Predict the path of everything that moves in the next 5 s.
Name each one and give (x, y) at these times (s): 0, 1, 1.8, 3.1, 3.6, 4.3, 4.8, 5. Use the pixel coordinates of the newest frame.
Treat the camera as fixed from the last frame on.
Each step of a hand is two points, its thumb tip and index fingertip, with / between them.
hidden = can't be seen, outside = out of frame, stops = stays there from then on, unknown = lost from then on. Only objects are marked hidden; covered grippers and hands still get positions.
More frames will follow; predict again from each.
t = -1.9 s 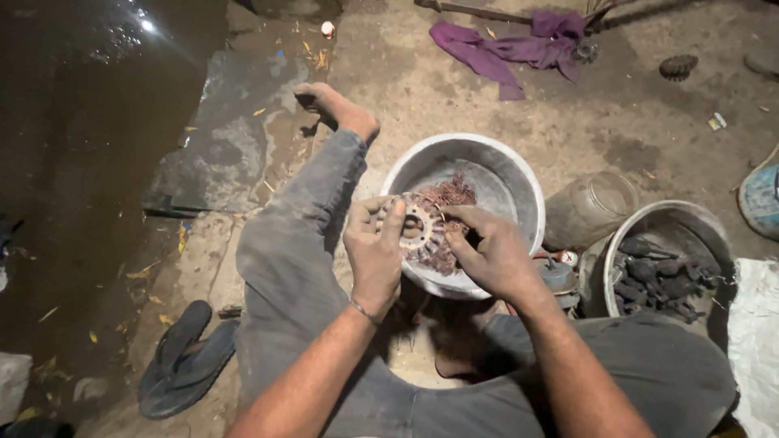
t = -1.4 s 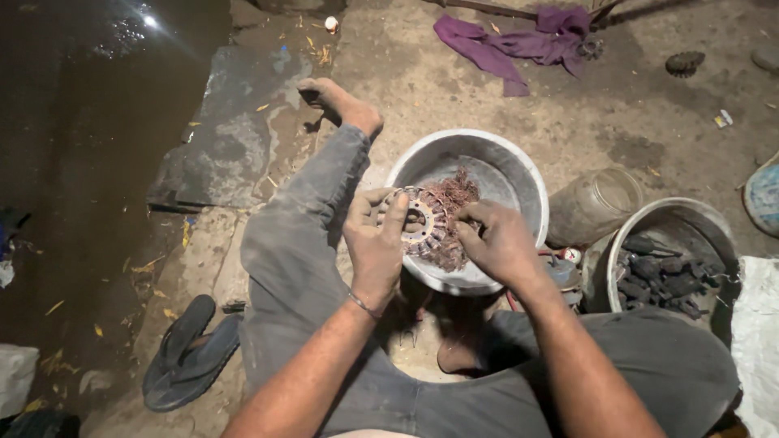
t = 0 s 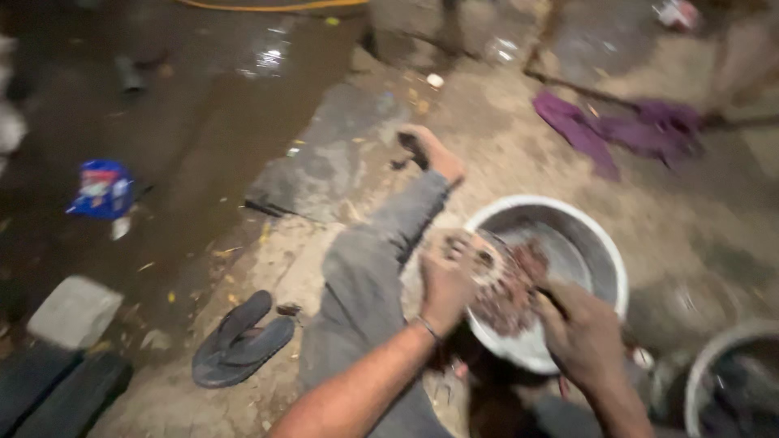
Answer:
round metal stator with copper windings: (475, 258) (479, 272) (487, 275) (487, 284) (488, 281) (492, 282) (485, 281) (485, 279)
left hand: (478, 241)/(472, 241) (470, 251)/(468, 251) (477, 251)/(477, 253) (480, 259)/(477, 260) (478, 258)/(474, 255) (485, 259)/(480, 253) (474, 254)/(473, 258) (479, 256)/(473, 253)
right hand: (542, 296)/(539, 285) (548, 290)/(545, 280) (523, 296)/(522, 290) (524, 308)/(525, 286) (524, 307)/(526, 296) (529, 300)/(531, 285) (531, 307)/(527, 299) (549, 313)/(541, 302)

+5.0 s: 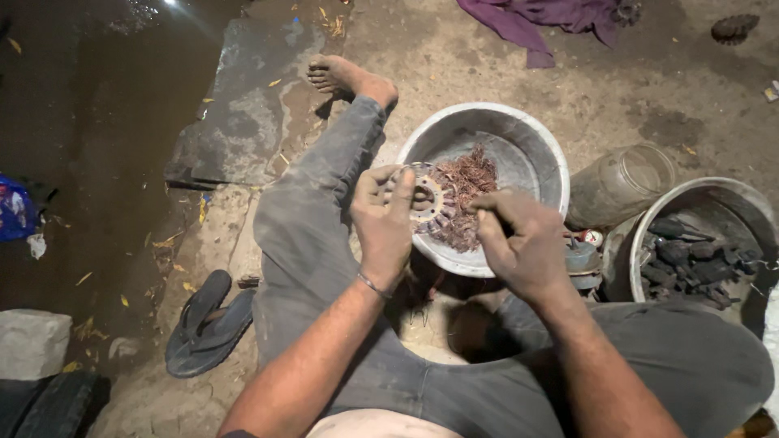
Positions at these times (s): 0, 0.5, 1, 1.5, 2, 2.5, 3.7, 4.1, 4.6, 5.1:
round metal stator with copper windings: (421, 197) (426, 196) (426, 201) (421, 205) (417, 204) (411, 200) (403, 193) (406, 193) (412, 193) (425, 219)
thin copper wire strand: (470, 209) (463, 205) (469, 207) (453, 209) (467, 205) (461, 213) (465, 224) (445, 213) (448, 208) (435, 238)
left hand: (409, 174)/(404, 172) (413, 174)/(407, 172) (421, 177)/(408, 172) (410, 181)/(404, 178) (411, 182)/(400, 176) (403, 179)/(393, 175) (382, 170)/(383, 173) (390, 174)/(384, 170) (387, 171)/(406, 172) (391, 179)/(443, 188)
right hand: (490, 216)/(481, 207) (469, 211)/(467, 200) (481, 210)/(480, 213) (460, 219)/(458, 193) (475, 206)/(470, 205) (471, 218)/(466, 212) (476, 229)/(483, 230) (455, 220)/(452, 210) (454, 218)/(450, 211) (442, 250)/(440, 235)

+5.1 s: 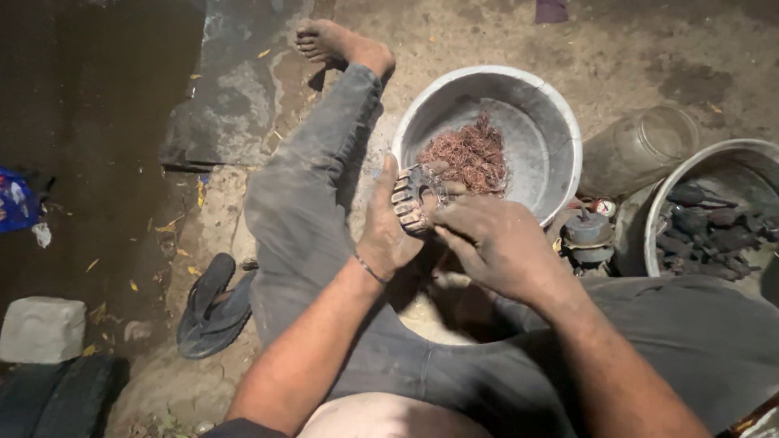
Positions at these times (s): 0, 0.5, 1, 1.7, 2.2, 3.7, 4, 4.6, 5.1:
round metal stator with copper windings: (422, 201) (410, 187) (395, 177) (422, 171) (409, 167) (401, 113) (420, 115) (408, 115) (423, 121)
thin copper wire strand: (432, 224) (443, 221) (412, 233) (460, 199) (461, 173) (477, 138) (465, 128) (490, 132) (463, 131)
left hand: (383, 159)/(441, 166) (366, 154)/(426, 146) (354, 147)/(392, 142) (408, 191)/(407, 121) (408, 160)/(424, 146) (392, 92)/(404, 97) (415, 97)/(417, 102) (402, 95)/(403, 107) (406, 105)/(430, 111)
right hand: (441, 237)/(438, 220) (460, 232)/(448, 219) (436, 262)/(429, 252) (464, 202)/(463, 173) (470, 179)/(470, 165) (490, 140)/(488, 135) (477, 133)/(466, 124) (504, 135)/(492, 125) (472, 134)/(465, 129)

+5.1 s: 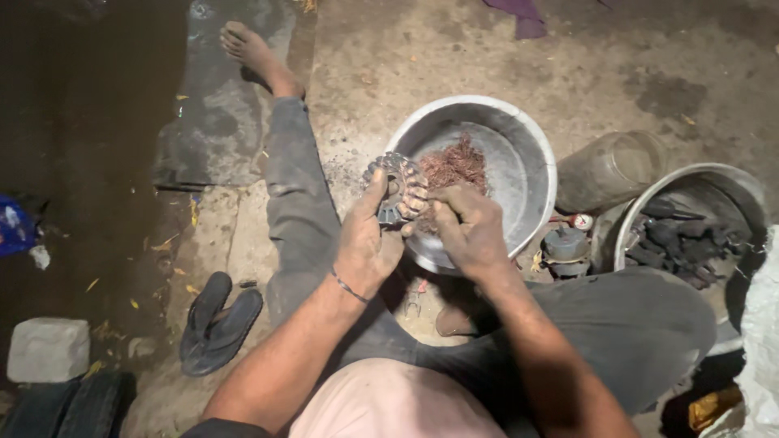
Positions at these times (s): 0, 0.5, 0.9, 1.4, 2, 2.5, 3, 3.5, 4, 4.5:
round metal stator with copper windings: (394, 189) (381, 181) (393, 185) (383, 183) (379, 181) (380, 180) (385, 180) (385, 183) (381, 181) (389, 182)
thin copper wire strand: (431, 200) (446, 196) (433, 192) (442, 187) (445, 198) (435, 199) (418, 208) (467, 193) (437, 206) (430, 204)
left hand: (377, 174)/(400, 179) (376, 168)/(380, 167) (381, 168)/(389, 174) (377, 171)/(377, 166) (377, 163)/(372, 155) (377, 166)/(377, 160) (380, 167)/(381, 161) stops
right hand: (439, 203)/(433, 196) (449, 196)/(442, 193) (442, 196)/(435, 188) (463, 193)/(453, 192) (462, 198)/(450, 199) (444, 202)/(433, 199) (429, 216)/(423, 210) (477, 191)/(467, 193) (448, 207)/(439, 206) (440, 206)/(430, 204)

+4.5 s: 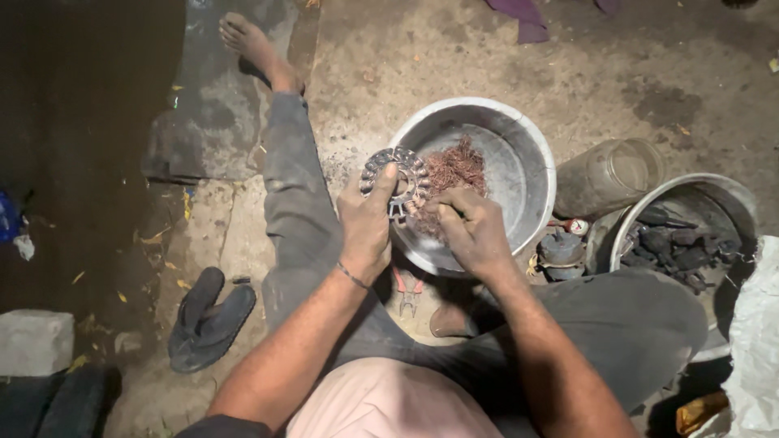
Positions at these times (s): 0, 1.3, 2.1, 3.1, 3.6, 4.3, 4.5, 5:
round metal stator with copper windings: (394, 183) (401, 190) (404, 187) (410, 194) (387, 185) (390, 188) (402, 186) (399, 183)
thin copper wire strand: (435, 206) (449, 193) (433, 213) (438, 224) (430, 192) (433, 191) (424, 202) (437, 189)
left hand: (392, 167)/(392, 165) (397, 175)/(396, 173) (404, 175)/(402, 170) (410, 180)/(409, 175) (385, 168)/(391, 162) (386, 170)/(390, 170) (396, 167)/(402, 169) (396, 168)/(404, 171)
right hand: (445, 208)/(435, 205) (465, 195)/(455, 193) (440, 217)/(441, 196) (446, 223)/(442, 222) (437, 201)/(439, 211) (443, 199)/(432, 211) (424, 210)/(425, 208) (440, 196)/(438, 207)

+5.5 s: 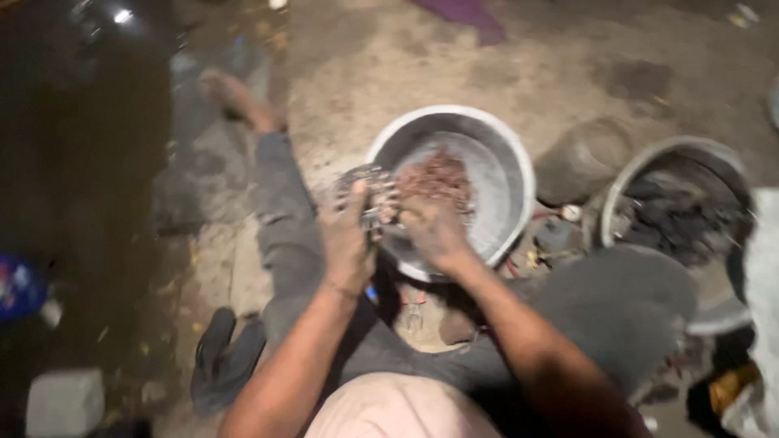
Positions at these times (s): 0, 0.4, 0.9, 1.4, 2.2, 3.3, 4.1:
thin copper wire strand: (400, 213) (408, 221) (423, 203) (414, 200) (422, 202) (399, 217) (395, 209)
right hand: (402, 215)/(397, 213) (416, 220)/(414, 220) (433, 206)/(429, 212) (426, 206)/(417, 209) (428, 206)/(426, 213) (404, 218)/(403, 224) (408, 208)/(408, 215)

